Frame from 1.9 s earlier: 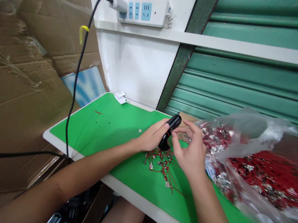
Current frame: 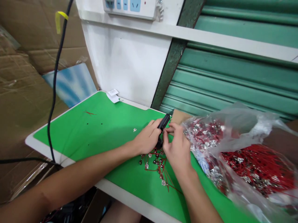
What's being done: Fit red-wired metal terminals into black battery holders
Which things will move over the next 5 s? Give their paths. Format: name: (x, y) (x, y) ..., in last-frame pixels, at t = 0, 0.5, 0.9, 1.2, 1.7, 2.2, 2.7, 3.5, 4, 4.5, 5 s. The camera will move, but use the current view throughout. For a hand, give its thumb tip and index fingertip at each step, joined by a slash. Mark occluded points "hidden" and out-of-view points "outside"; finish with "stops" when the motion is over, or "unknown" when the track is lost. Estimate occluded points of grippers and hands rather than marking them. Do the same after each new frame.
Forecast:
black battery holder: (162, 129) (163, 128) (162, 126) (165, 129) (164, 133) (163, 133) (163, 132) (155, 122) (148, 114) (148, 113) (153, 124)
red wire with metal terminal: hidden (163, 139) (163, 134) (165, 140) (165, 145) hidden hidden (156, 133) (156, 124) (153, 124) (152, 131)
red wire with metal terminal: hidden hidden hidden hidden hidden hidden hidden hidden (155, 144) (158, 138) (176, 129)
left hand: (160, 128)/(168, 123) (161, 126)/(169, 124) (161, 122)/(167, 119) (164, 127)/(169, 125) (163, 132)/(169, 126) (165, 133)/(169, 126) (164, 132)/(169, 127) (158, 119)/(159, 114) (151, 113)/(149, 108) (148, 108)/(150, 107) (152, 108)/(166, 120)
right hand: (167, 131)/(166, 124) (169, 129)/(176, 122) (178, 127)/(186, 119) (171, 127)/(179, 113) (166, 131)/(172, 115) (163, 134)/(171, 118) (163, 134)/(171, 117) (167, 130)/(176, 116) (156, 142)/(156, 143) (160, 136)/(158, 137) (175, 125)/(175, 125)

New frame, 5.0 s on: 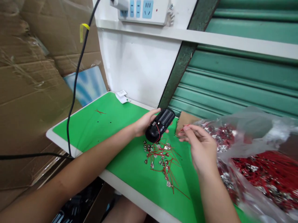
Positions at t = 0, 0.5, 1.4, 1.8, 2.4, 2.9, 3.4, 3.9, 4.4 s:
black battery holder: (160, 125) (164, 130) (165, 133) (165, 134) (166, 134) (164, 133) (168, 130) stops
red wire with metal terminal: (159, 132) (161, 136) (166, 135) (167, 136) (168, 135) (166, 135) (169, 142) stops
red wire with metal terminal: (183, 131) (185, 131) (178, 128) (178, 128) (178, 129) (176, 129) (175, 136) (175, 138) (174, 139)
left hand: (160, 110)/(173, 122) (165, 117)/(178, 131) (165, 122)/(174, 132) (166, 123)/(175, 131) (167, 122)/(175, 130) (166, 125)/(172, 128) (169, 130)/(172, 121) stops
right hand: (182, 127)/(183, 127) (190, 125)/(191, 125) (173, 130)/(171, 132) (173, 130)/(171, 131) (172, 130)/(171, 131) (170, 131)/(169, 131) (171, 130)/(180, 117) stops

